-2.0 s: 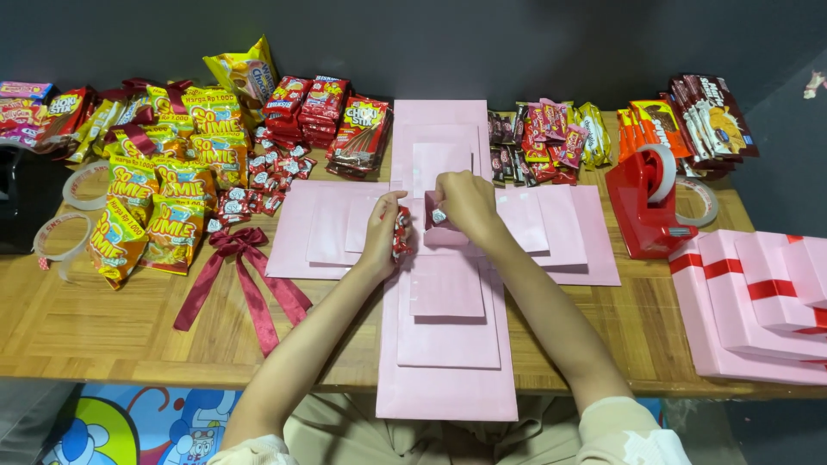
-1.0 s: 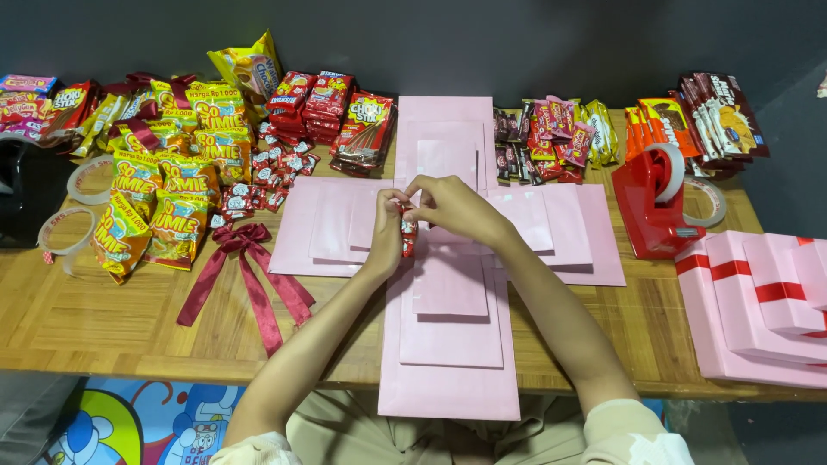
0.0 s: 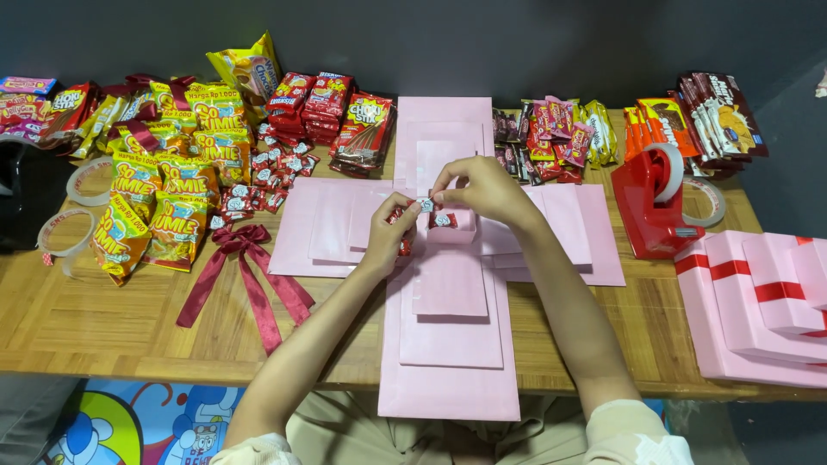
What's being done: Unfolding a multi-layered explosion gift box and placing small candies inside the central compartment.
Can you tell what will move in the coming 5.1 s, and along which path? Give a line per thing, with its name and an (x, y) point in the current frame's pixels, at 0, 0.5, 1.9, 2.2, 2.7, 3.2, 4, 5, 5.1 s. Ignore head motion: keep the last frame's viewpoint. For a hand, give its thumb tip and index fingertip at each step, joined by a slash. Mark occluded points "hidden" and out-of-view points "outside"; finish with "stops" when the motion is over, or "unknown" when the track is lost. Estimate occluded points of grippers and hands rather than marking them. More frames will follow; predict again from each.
small red and white candy: (425, 204) (442, 198) (439, 212) (440, 211) (441, 215) (442, 220) hidden hidden hidden
small red and white candy: hidden hidden hidden hidden (396, 210) (420, 202) (442, 209) hidden hidden
left hand: (417, 205)/(415, 212) (398, 189)/(406, 188) (397, 191)/(403, 198) (394, 191)/(403, 198) (362, 190)/(389, 163) (402, 196)/(398, 202) (385, 187)/(398, 196) (384, 190)/(411, 191) (403, 196)/(417, 207)
right hand: (441, 200)/(438, 197) (456, 195)/(450, 184) (457, 221)/(448, 229) (458, 215)/(452, 216) (413, 209)/(407, 203) (432, 211)/(433, 204) (470, 219)/(467, 216) (415, 193)/(409, 185) (414, 192)/(411, 182)

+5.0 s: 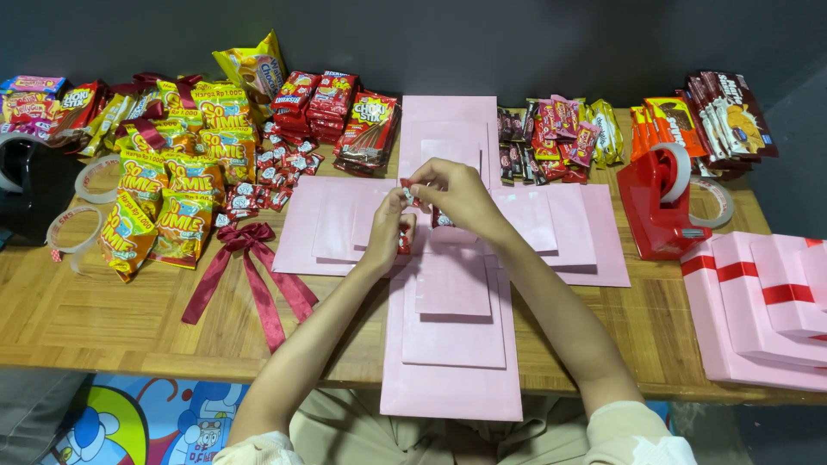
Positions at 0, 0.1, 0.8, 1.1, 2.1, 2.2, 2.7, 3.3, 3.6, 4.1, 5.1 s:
handful of red wrapped candies: (404, 236) (406, 240) (402, 240) (408, 247) (397, 234) (397, 234) (396, 236) (387, 227) (395, 229) (402, 231) (401, 221)
small red and white candy: (408, 194) (409, 191) (421, 194) (433, 213) (456, 214) (457, 215) (455, 217) hidden hidden hidden hidden
small red and white candy: hidden hidden hidden hidden hidden hidden hidden hidden (401, 209) (414, 200) (462, 207)
left hand: (389, 191)/(415, 192) (408, 197)/(421, 208) (415, 202)/(417, 208) (429, 215)/(431, 221) (396, 194)/(413, 195) (396, 193)/(413, 195) (394, 194)/(411, 195) (362, 187)/(398, 191) (377, 188)/(400, 198) (402, 192)/(408, 209) (428, 209)/(417, 191)
right hand: (419, 194)/(413, 186) (418, 193)/(415, 183) (433, 189)/(430, 181) (431, 203)/(426, 203) (469, 208)/(470, 204) (471, 208)/(472, 203) (469, 212)/(468, 209) (391, 246)/(402, 238) (417, 216)/(411, 216) (426, 207)/(420, 200) (470, 195)/(471, 200)

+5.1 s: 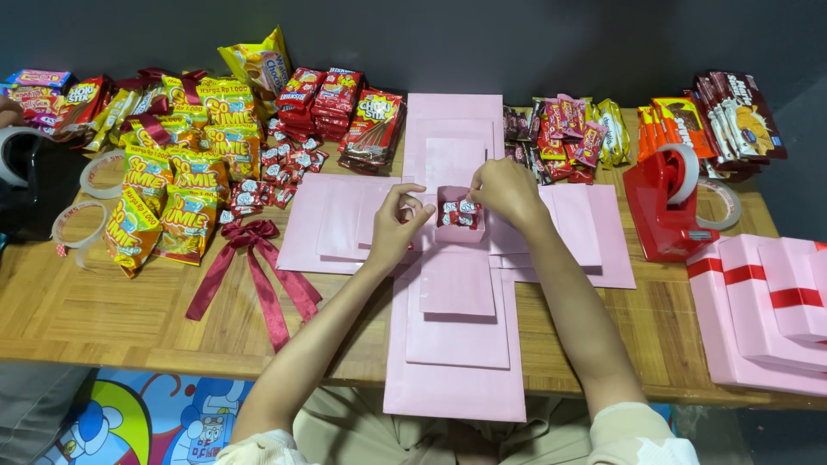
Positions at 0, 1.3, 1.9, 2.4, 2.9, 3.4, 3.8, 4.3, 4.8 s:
small red and white candy: hidden hidden (416, 190) (432, 199) (450, 214) hidden hidden hidden hidden
small red and white candy: hidden hidden hidden hidden hidden (414, 204) (412, 201) (449, 202) (448, 211)
left hand: (432, 207)/(422, 189) (372, 184)/(406, 177) (402, 190)/(421, 180) (428, 203)/(423, 196) (404, 215)/(407, 170) (405, 204)/(403, 171) (403, 189)/(392, 182) (416, 194)/(419, 179) (408, 218)/(393, 174)
right hand: (475, 193)/(476, 199) (418, 241)/(405, 223) (419, 195)/(413, 172) (447, 202)/(440, 199) (456, 219)/(451, 220) (443, 193)/(440, 188) (418, 209)/(414, 191) (461, 204)/(459, 201) (458, 209)/(458, 207)

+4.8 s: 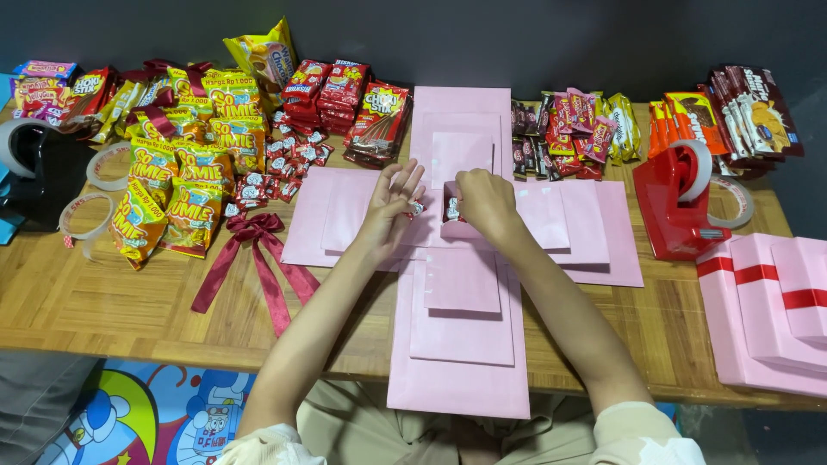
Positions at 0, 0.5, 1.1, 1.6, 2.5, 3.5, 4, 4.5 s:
small red and white candy: (415, 208) (415, 204) (438, 194) (456, 197) (450, 204) (450, 204) (450, 204) hidden
few red wrapped candies: hidden hidden hidden hidden (290, 150) (279, 140) (393, 154) (417, 193)
left hand: (413, 212)/(398, 167) (419, 208)/(410, 168) (439, 203)/(429, 187) (434, 202)/(442, 196) (420, 193)/(429, 183) (301, 149)/(290, 145) (377, 135)/(393, 137) (399, 173)/(411, 173)
right hand: (464, 203)/(464, 201) (425, 207)/(427, 207) (451, 195)/(453, 192) (470, 195)/(471, 198) (473, 190)/(464, 188) (481, 179)/(472, 173) (471, 184)/(459, 179) (433, 204)/(425, 181)

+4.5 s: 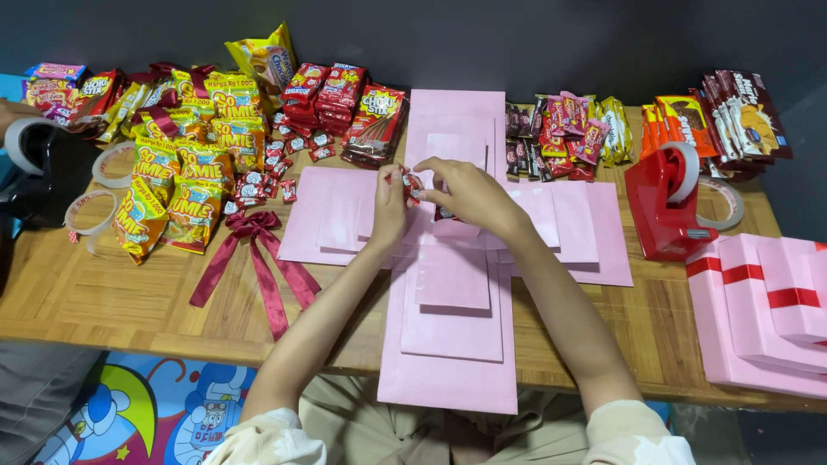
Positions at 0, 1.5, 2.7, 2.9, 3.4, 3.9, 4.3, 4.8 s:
small red and white candy: (416, 190) (440, 183) (454, 211) stops
left hand: (394, 168)/(406, 169) (429, 193)/(433, 188) (422, 182)/(417, 171) (422, 183)/(417, 172) (426, 185)/(420, 172) (433, 186)/(428, 166) (439, 194)/(433, 170) (422, 181)/(434, 178)
right hand: (425, 198)/(418, 175) (448, 179)/(449, 166) (457, 210)/(453, 210) (461, 221)/(451, 213) (465, 220)/(459, 210) (464, 213)/(458, 209) (455, 177)/(448, 173) (445, 174)/(445, 169)

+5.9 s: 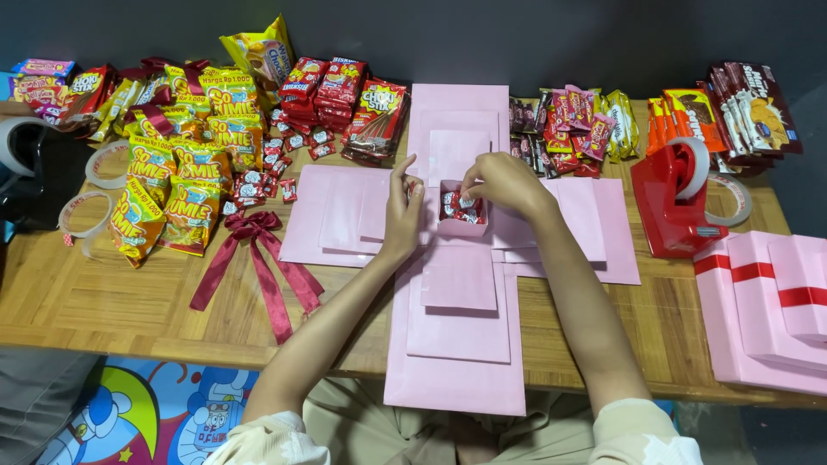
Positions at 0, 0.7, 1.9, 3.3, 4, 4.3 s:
small red and white candy: hidden (422, 184) (457, 193) (447, 197) stops
left hand: (419, 189)/(414, 156) (441, 193)/(392, 146) (433, 188)/(440, 188) (289, 161)/(273, 148) (270, 171)/(267, 175) (272, 145)/(266, 143)
right hand: (470, 197)/(468, 197) (448, 180)/(442, 171) (464, 190)/(464, 187) (459, 188)/(467, 163) (457, 189)/(463, 169) (457, 188)/(460, 173)

